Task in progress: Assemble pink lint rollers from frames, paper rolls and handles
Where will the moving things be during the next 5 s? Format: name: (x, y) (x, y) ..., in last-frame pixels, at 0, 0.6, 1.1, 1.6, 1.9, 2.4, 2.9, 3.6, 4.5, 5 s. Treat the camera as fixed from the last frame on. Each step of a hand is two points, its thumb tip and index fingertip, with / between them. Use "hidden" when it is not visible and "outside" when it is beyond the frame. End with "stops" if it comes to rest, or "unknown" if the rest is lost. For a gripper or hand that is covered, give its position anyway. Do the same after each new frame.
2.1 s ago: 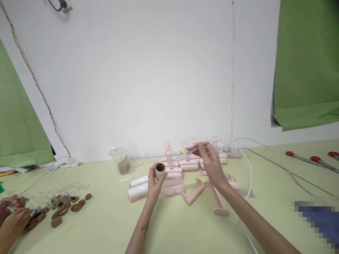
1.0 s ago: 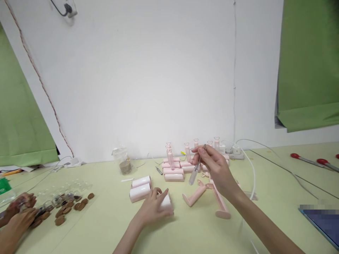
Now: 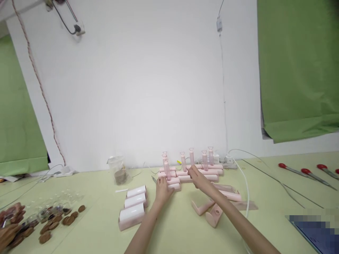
thin metal tweezers: (184, 190) (181, 178) (180, 178) (177, 181) (179, 184) (196, 170) (194, 171) (191, 175) (207, 207) (199, 185)
white paper roll: hidden hidden hidden hidden hidden (170, 202) (173, 210) (173, 192) (172, 225) (169, 230)
pink roller frame: (172, 181) (177, 209) (176, 206) (183, 210) (178, 207) (172, 201) (169, 201) (168, 186) (176, 222) (174, 227)
translucent pink roller handle: (167, 170) (178, 193) (176, 192) (183, 197) (181, 197) (167, 187) (168, 189) (181, 173) (199, 209) (201, 186)
translucent pink roller cover: (174, 188) hidden hidden hidden hidden (173, 205) (171, 211) (170, 206) stops
left hand: (172, 188)/(169, 179) (180, 209)/(180, 203) (179, 209)/(179, 205) (186, 217)/(186, 210) (183, 216)/(183, 206) (174, 212)/(172, 199) (168, 214)/(167, 199) (170, 209)/(162, 192) (178, 213)/(180, 225) (172, 209)/(175, 216)
right hand: (189, 168)/(186, 173) (181, 182)/(178, 171) (179, 184)/(179, 174) (179, 182)/(184, 187) (184, 184)/(186, 190) (196, 173)/(198, 177) (207, 190)/(211, 190) (182, 174)/(183, 173) (194, 200)/(194, 213) (203, 187)/(197, 184)

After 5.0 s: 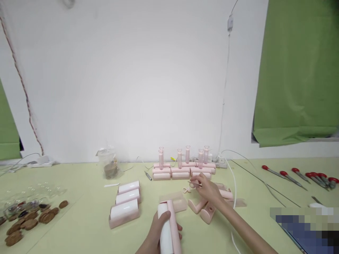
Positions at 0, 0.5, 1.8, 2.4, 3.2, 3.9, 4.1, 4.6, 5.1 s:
thin metal tweezers: (195, 183) (181, 192) (183, 202) (187, 194) (201, 175) (176, 196) (177, 194) (186, 195) (190, 170)
white paper roll: (165, 229) (162, 223) (166, 211) (181, 228) (156, 195) (160, 199) (161, 199) (164, 203) (171, 187)
pink roller frame: (174, 227) (170, 221) (174, 211) (191, 232) (218, 217) stops
translucent pink roller handle: (197, 184) (191, 189) stops
left hand: (169, 208)/(171, 214) (169, 206)/(165, 206) (174, 198)/(167, 198) (192, 213)/(184, 208) (159, 193)/(154, 189) (165, 201)/(161, 190) (164, 200)/(160, 190) (166, 207)/(163, 195) (177, 190)/(171, 179)
right hand: (199, 185)/(193, 182) (188, 199)/(182, 196) (184, 202)/(178, 189) (184, 202)/(185, 206) (194, 176)/(198, 177) (180, 197)/(177, 198) (182, 195)/(178, 197) (190, 196)/(190, 201) (182, 171)/(186, 171)

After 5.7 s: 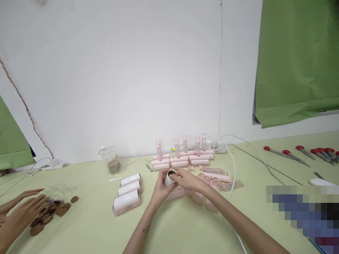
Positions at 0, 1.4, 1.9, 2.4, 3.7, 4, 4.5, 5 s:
thin metal tweezers: (177, 174) hidden hidden hidden (180, 178) (184, 191) (202, 174) (185, 173)
white paper roll: (169, 179) (172, 187) (141, 213) (130, 197) (126, 199) stops
translucent pink roller cover: (176, 193) (176, 193) (145, 221) (131, 204) (127, 207) stops
white paper roll: hidden hidden hidden hidden hidden (170, 186) (167, 183) (167, 193)
pink roller frame: (160, 162) (160, 162) (160, 162) (160, 162) (172, 189) (175, 186) (172, 184) (164, 188)
translucent pink roller handle: (159, 151) (159, 151) (159, 151) (159, 151) (182, 186) (184, 191) (181, 186) (165, 176)
translucent pink roller cover: (160, 168) (160, 168) (160, 168) (160, 168) hidden hidden hidden (169, 196)
left hand: (177, 183)/(172, 172) (173, 190)/(171, 182) (141, 221)/(144, 206) (135, 200)/(133, 183) (169, 200)/(173, 188) (171, 198)/(176, 185) (167, 194)/(172, 183) (165, 196)/(162, 184)

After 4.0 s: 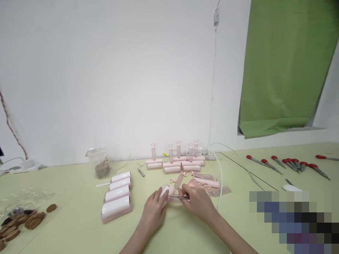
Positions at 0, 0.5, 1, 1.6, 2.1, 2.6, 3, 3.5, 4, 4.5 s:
thin metal tweezers: (179, 197) (196, 179) (180, 179) (162, 178) (184, 175) (195, 182) (192, 181) (173, 194) stops
white paper roll: (164, 192) (160, 189) (161, 199) (164, 200) (158, 191) (161, 211) (161, 208) (159, 200) (164, 202) (163, 203)
pink roller frame: (169, 192) (166, 189) (159, 194) (163, 194) (166, 188) (171, 214) (169, 209) (166, 204) (170, 194) (171, 192)
translucent pink roller handle: (177, 198) (173, 192) (158, 182) (164, 182) (177, 177) (195, 206) (193, 184) hidden hidden hidden
translucent pink roller cover: hidden hidden (162, 202) (166, 203) (160, 198) (153, 193) stops
left hand: (164, 204)/(169, 191) (160, 201)/(166, 189) (158, 202)/(156, 190) (161, 202)/(150, 183) (145, 182)/(155, 184) (174, 207)/(170, 198) (169, 199)/(164, 195) (165, 199)/(161, 195) (170, 206)/(168, 197) (171, 203)/(166, 197)
right hand: (182, 193)/(183, 199) (189, 179)/(194, 188) (188, 182)/(193, 182) (161, 182)/(163, 179) (179, 176)/(178, 170) (183, 187)/(188, 196) (189, 182)/(186, 178) (177, 195)/(176, 202) (177, 198)/(170, 185) (176, 200)/(170, 186)

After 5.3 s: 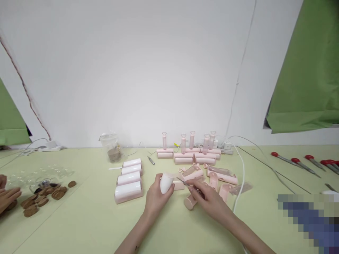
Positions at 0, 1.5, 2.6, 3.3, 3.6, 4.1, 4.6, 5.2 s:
thin metal tweezers: (185, 183) (180, 149) (221, 138) (252, 134) (246, 134) (260, 130) (193, 140) (189, 134)
white paper roll: (166, 183) (156, 177) (174, 166) (174, 180) (173, 182) (130, 201) (130, 190) (130, 190)
translucent pink roller cover: (178, 184) (178, 184) (178, 184) (178, 184) (176, 190) (134, 211) (129, 198) (129, 198)
pink lint roller head with cover: (184, 159) (184, 159) (184, 159) (184, 159) (184, 159) (184, 159) (184, 159) (174, 150)
left hand: (172, 184)/(166, 178) (163, 182)/(155, 169) (176, 173)/(173, 158) (168, 179)/(173, 174) (172, 188)/(174, 177) (128, 210)/(130, 194) (147, 191)/(148, 178) (157, 183)/(155, 174)
right hand: (191, 187)/(185, 187) (180, 153)/(179, 154) (223, 138)/(213, 135) (254, 135)/(244, 135) (251, 132)/(241, 135) (254, 132)/(250, 136) (189, 142)/(191, 138) (184, 136)/(186, 134)

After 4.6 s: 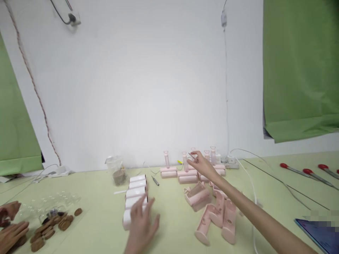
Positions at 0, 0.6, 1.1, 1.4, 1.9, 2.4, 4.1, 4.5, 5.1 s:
thin metal tweezers: (192, 157) (187, 152) (207, 197) (210, 197) (213, 208) (217, 197) (199, 192) (208, 202) (231, 194)
pink lint roller head with cover: (188, 176) (176, 168) (163, 208) (163, 214) (162, 214) (183, 249) (175, 228) (190, 249) (170, 237)
translucent pink roller handle: (185, 162) (183, 157) (177, 192) (184, 199) (184, 198) (207, 227) (188, 199) (202, 217) (222, 213)
left hand: (153, 216)/(153, 201) (161, 206)/(160, 195) (159, 200)/(165, 200) (165, 210)/(165, 203) (170, 224)/(160, 205) outside/(193, 237) (185, 242)/(179, 211) (191, 237)/(192, 234) (160, 228)/(177, 214)
right hand: (189, 159)/(191, 155) (183, 155)/(185, 152) (205, 193)/(205, 197) (204, 199)/(203, 204) (210, 200)/(205, 198) (207, 200)/(217, 210) (196, 190)/(193, 202) (198, 215)/(206, 219) (213, 196)/(219, 201)

